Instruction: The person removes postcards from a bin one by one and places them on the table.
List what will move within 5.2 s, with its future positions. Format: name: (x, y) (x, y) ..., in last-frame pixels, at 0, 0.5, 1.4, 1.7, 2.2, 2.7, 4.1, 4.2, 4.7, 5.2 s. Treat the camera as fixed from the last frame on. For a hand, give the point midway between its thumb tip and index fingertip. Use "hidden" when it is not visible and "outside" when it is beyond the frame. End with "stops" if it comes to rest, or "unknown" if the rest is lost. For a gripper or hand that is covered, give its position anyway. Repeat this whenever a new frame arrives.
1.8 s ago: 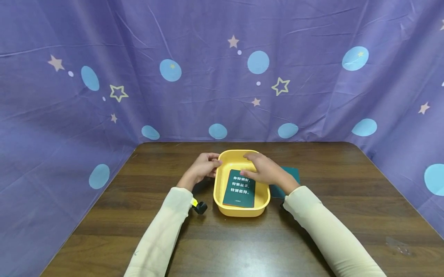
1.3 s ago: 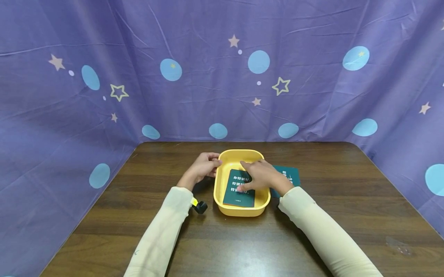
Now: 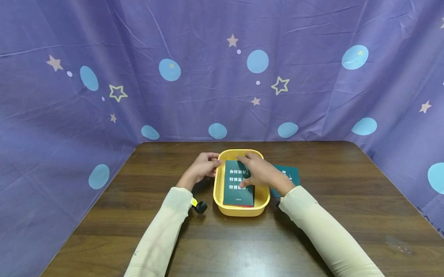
green postcard with three lines of white text: (239, 182) (240, 178) (261, 154) (276, 148) (292, 152) (291, 169) (286, 181) stops
right hand: (233, 171) (236, 158) (263, 135) (282, 128) (295, 133) (289, 151) (278, 170) (278, 171) (273, 162) (246, 155)

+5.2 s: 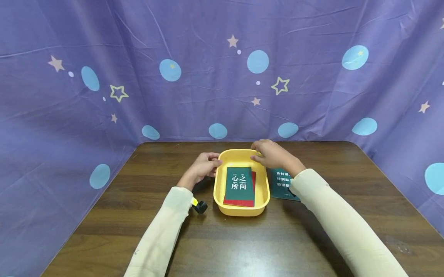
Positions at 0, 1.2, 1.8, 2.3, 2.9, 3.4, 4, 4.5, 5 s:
green postcard with four large white characters: (239, 183) (240, 182) (241, 179) (243, 170) (263, 150) (284, 153) (289, 172) (287, 180) (286, 182)
right hand: (246, 155) (232, 177) (235, 161) (240, 151) (264, 130) (286, 133) (285, 155) (279, 167) (277, 170)

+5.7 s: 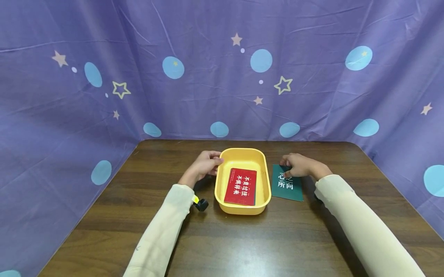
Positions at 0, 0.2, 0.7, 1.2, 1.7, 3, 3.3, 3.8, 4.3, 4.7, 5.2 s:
red postcard with sideways white text: (241, 186) (241, 186) (241, 186) (241, 186) (241, 186) (242, 179) (242, 174) (247, 160) (263, 151) (279, 152) (289, 164)
right hand: (277, 171) (275, 168) (255, 153) (236, 164) (233, 177) (232, 165) (234, 157) (240, 144) (257, 132) (274, 134) (283, 145)

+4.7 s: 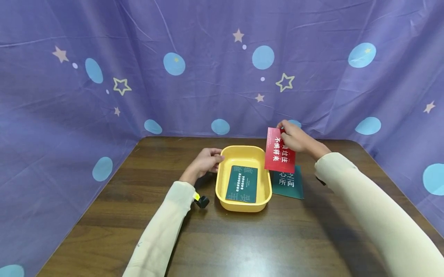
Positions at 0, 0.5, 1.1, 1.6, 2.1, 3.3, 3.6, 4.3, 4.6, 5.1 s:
red postcard with sideways white text: (280, 150) (291, 162) (288, 173) (287, 177) stops
right hand: (275, 132) (284, 143) (279, 161) (277, 167) (276, 167) (241, 153) (236, 162) (235, 176) (235, 177) (234, 172)

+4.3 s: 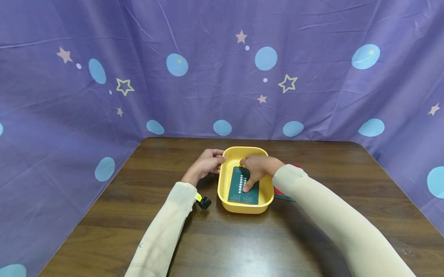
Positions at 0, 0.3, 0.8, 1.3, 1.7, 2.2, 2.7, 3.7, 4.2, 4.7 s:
green postcard with small text and corner patterns: (244, 185) (245, 184) (244, 180) (242, 174) (243, 168) (250, 158) (262, 149) (291, 160) (289, 172) (290, 177)
right hand: (237, 177) (237, 178) (237, 173) (235, 155) (237, 149) (244, 139) (258, 127) (283, 143) (280, 160) (281, 165)

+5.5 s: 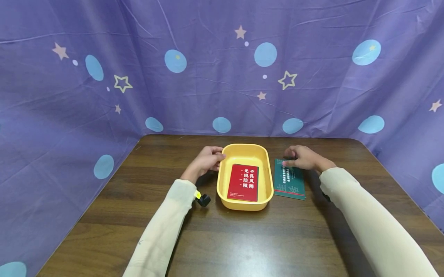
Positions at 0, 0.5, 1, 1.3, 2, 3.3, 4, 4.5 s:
red postcard with two upright text columns: (243, 182) (243, 182) (243, 182) (243, 182) (243, 182) (242, 174) (240, 166) (243, 158)
right hand: (279, 160) (267, 142) (247, 146) (240, 152) (236, 171) (234, 163) (237, 149) (241, 139)

